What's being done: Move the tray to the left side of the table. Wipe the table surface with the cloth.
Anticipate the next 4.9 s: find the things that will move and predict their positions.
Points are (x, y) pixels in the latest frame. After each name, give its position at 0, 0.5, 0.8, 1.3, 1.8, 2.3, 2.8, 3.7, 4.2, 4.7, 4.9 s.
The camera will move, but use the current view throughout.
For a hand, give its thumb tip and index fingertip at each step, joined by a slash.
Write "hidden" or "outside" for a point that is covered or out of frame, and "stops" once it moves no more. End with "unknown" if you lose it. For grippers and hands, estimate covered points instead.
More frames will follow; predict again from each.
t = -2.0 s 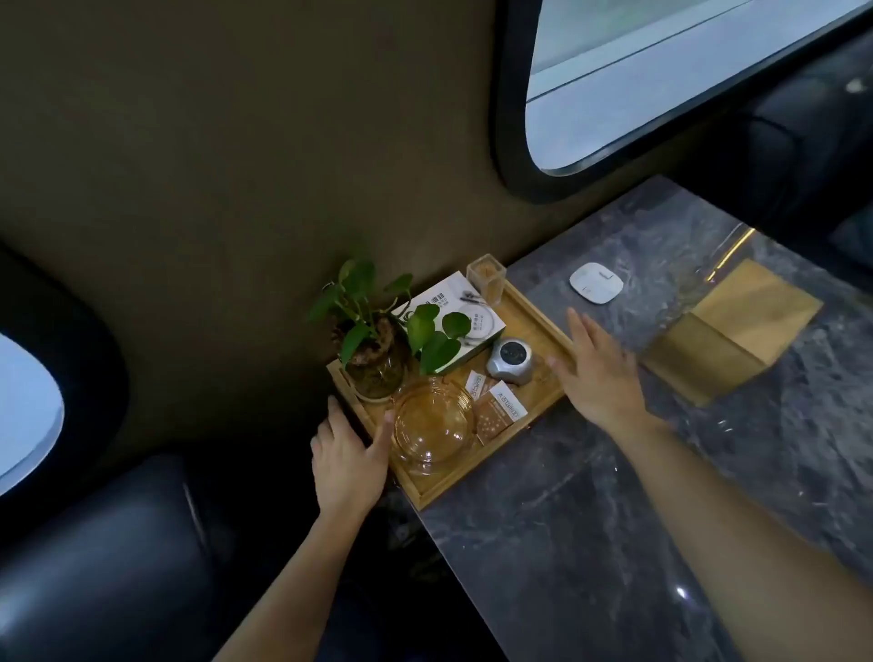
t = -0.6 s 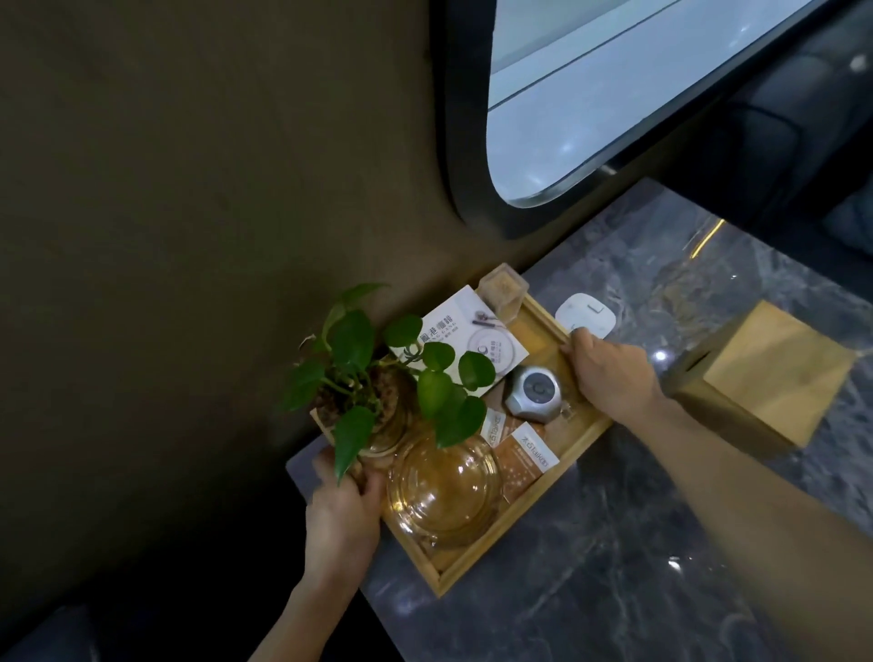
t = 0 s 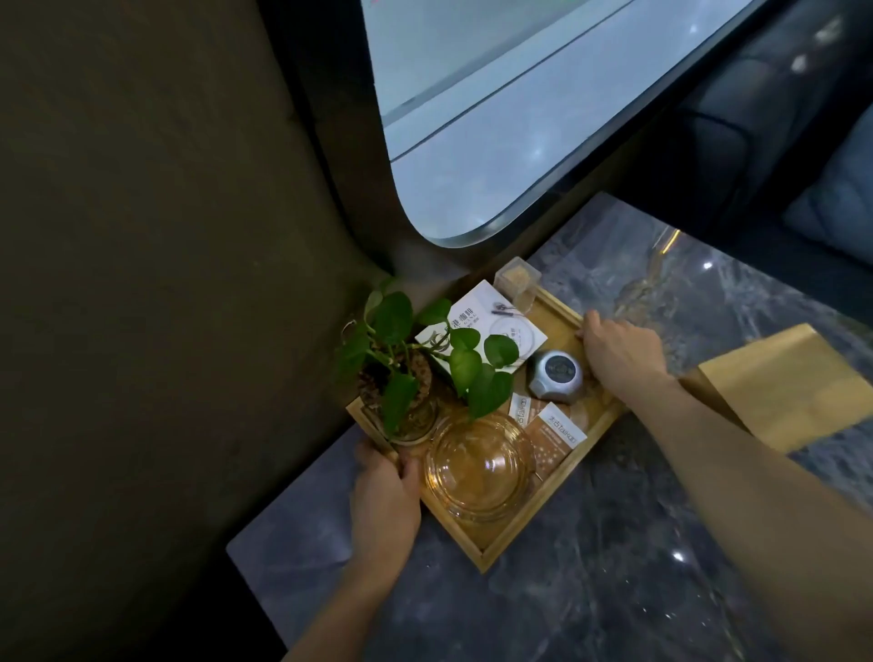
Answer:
left hand: (411, 446)/(390, 448) (411, 447)/(391, 455) (408, 454)/(388, 465) (524, 525)/(483, 445) outside/(711, 569) outside outside outside outside outside outside
right hand: (579, 323)/(590, 324) (585, 334)/(589, 317) (590, 375)/(608, 344) (666, 507)/(704, 443) outside outside outside outside outside outside outside

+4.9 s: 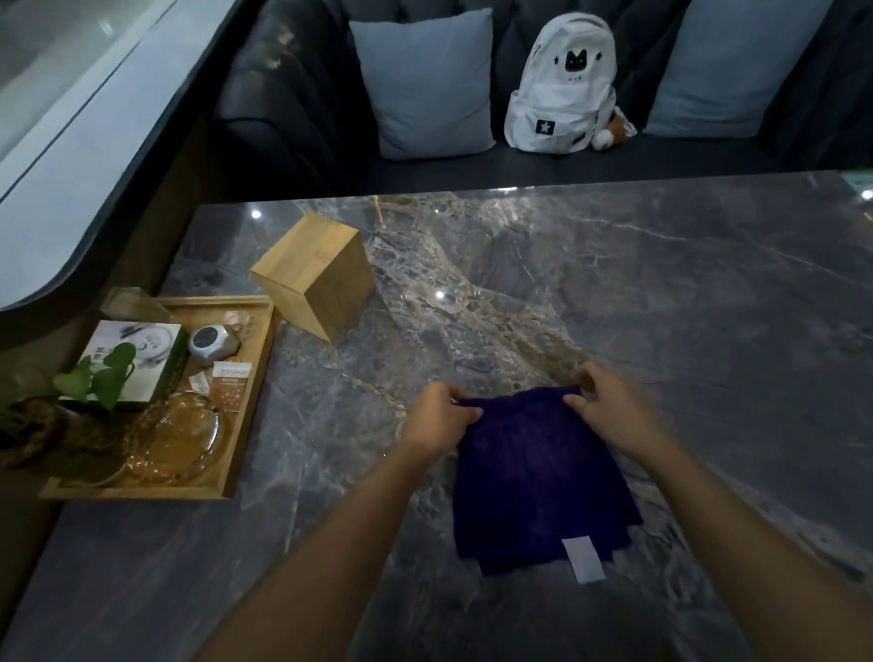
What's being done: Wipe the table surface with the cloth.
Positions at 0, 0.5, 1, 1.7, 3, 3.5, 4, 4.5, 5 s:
purple cloth: (540, 480) (544, 469) (541, 467) (517, 460) (351, 439) (335, 497) (513, 410) (455, 438) (456, 426)
left hand: (477, 411)/(477, 411) (484, 393)/(481, 394) (398, 419)/(400, 410) (287, 504)/(268, 459) (278, 513)/(272, 478) (275, 511)/(272, 470) stops
right hand: (561, 397)/(565, 390) (454, 449)/(518, 398) (488, 422)/(513, 391) (465, 416)/(490, 385) (285, 459)/(286, 408) (322, 473)/(303, 489) (549, 346)/(523, 344) (381, 425)/(403, 390) (402, 415)/(446, 377)

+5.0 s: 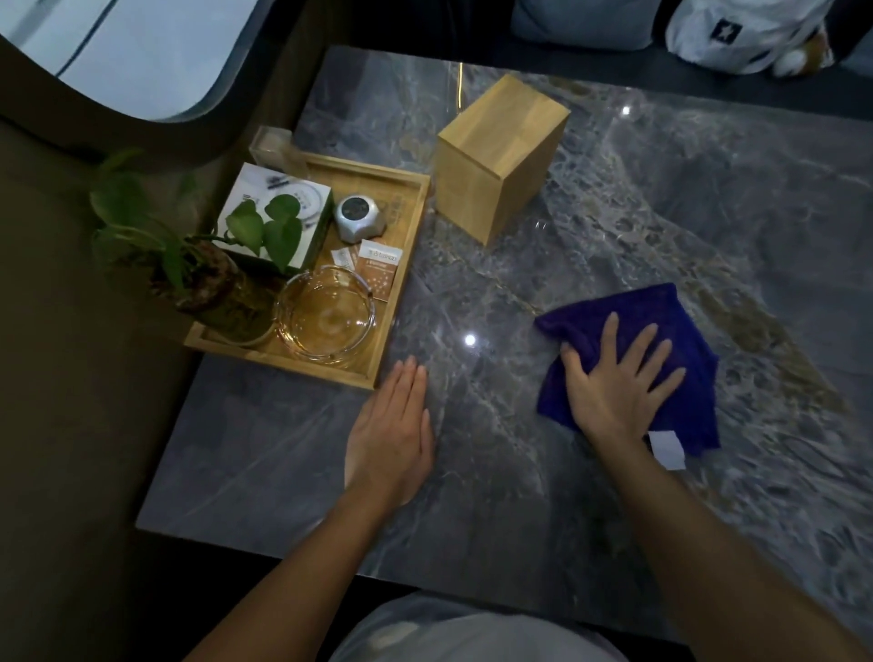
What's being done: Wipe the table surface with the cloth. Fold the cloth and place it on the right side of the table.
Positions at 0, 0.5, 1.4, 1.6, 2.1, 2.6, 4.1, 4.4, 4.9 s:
purple cloth: (633, 371) (506, 403) (596, 467) (608, 420) (626, 358) (672, 401) (695, 308) (712, 261) (611, 403)
left hand: (422, 412)/(414, 371) (423, 412)/(415, 371) (569, 426)/(557, 423) (618, 375)/(604, 365) (640, 315)/(652, 307) (583, 333)/(604, 339) (598, 306)/(602, 295) (607, 275)/(639, 260) (541, 387)/(541, 377)
right hand: (563, 344)/(616, 314) (447, 440)/(448, 378) (582, 446)/(556, 438) (594, 405)/(592, 340) (667, 360)/(643, 332) (751, 355)/(727, 355) (743, 243)/(786, 225) (762, 276)/(804, 260) (660, 399)/(673, 402)

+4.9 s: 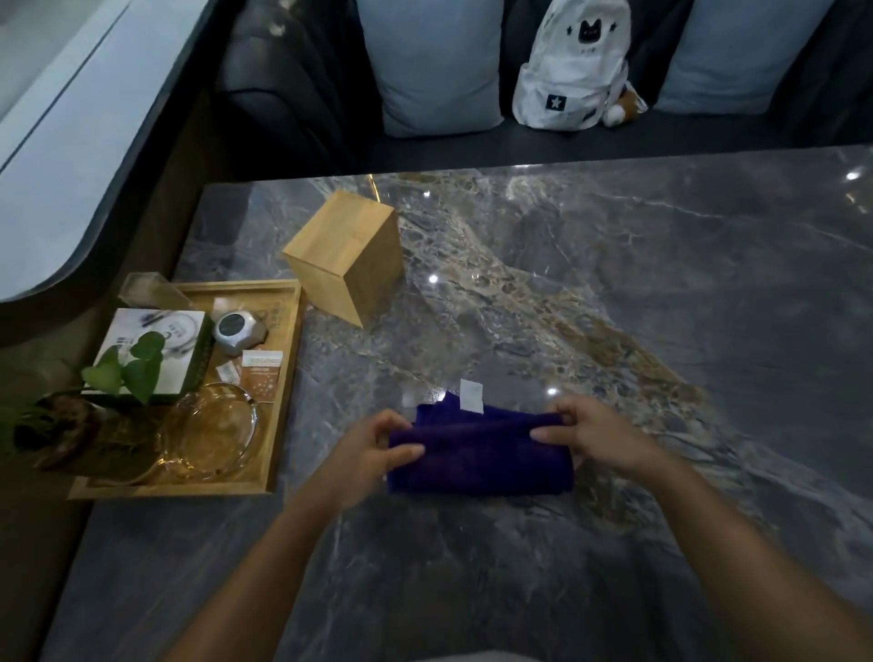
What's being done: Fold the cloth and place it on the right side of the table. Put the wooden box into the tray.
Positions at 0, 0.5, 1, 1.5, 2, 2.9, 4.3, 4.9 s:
purple cloth: (480, 450) (494, 446) (498, 451) (571, 423) (720, 430) (700, 439) hidden hidden
left hand: (420, 451)/(420, 440) (434, 416)/(418, 387) (459, 445)/(442, 430) (531, 393)/(520, 372) (683, 377)/(675, 360) (522, 315)/(487, 289) (122, 472)/(72, 495) (161, 467)/(155, 492)
right hand: (530, 433)/(539, 433) (548, 441)/(566, 447) (513, 468)/(528, 445) (589, 453)/(608, 431) (728, 464)/(751, 461) (611, 345)/(627, 304) (236, 309)/(239, 280) (238, 295)/(258, 286)

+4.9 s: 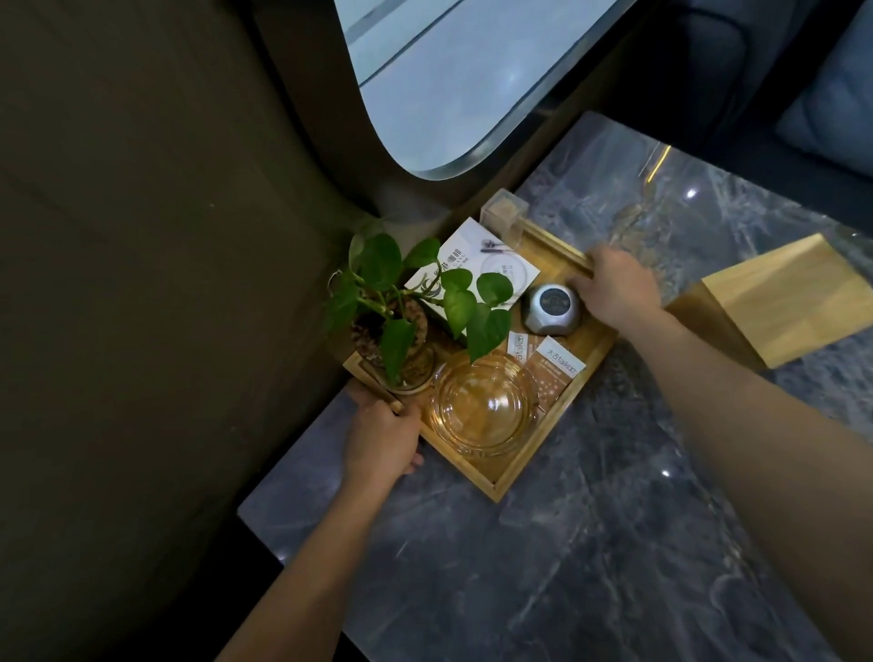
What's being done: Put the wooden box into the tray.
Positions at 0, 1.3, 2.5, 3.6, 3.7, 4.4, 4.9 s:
wooden tray with plant and small items: (484, 349) (414, 437) (393, 470) (385, 449) stops
wooden tissue box: (771, 307) (771, 307) (771, 307) (771, 307) (771, 307) (765, 325) (804, 359)
left hand: (416, 394)/(404, 416) (317, 498)/(312, 524) (287, 544)/(299, 593) (530, 408)/(495, 380) (588, 374)/(547, 335) (776, 324)/(729, 306) outside/(825, 345)
right hand: (569, 267)/(588, 267) (511, 323)/(533, 328) (482, 361)/(500, 363) (588, 326)/(596, 297) (646, 310)/(656, 282) (817, 270)/(872, 285) (859, 314)/outside

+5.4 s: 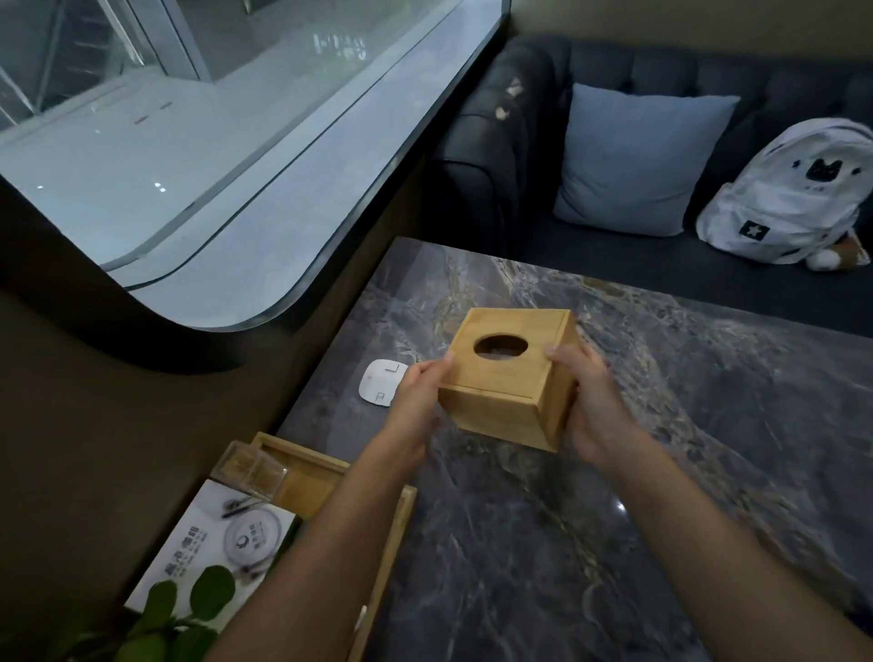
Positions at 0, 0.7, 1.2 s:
wooden tissue box: (510, 375) (386, 400) (368, 406)
left hand: (453, 354)/(456, 365) (342, 382)/(335, 364) (397, 436)/(348, 381)
right hand: (539, 348)/(548, 338) (390, 397)/(419, 366) (384, 401)/(408, 368)

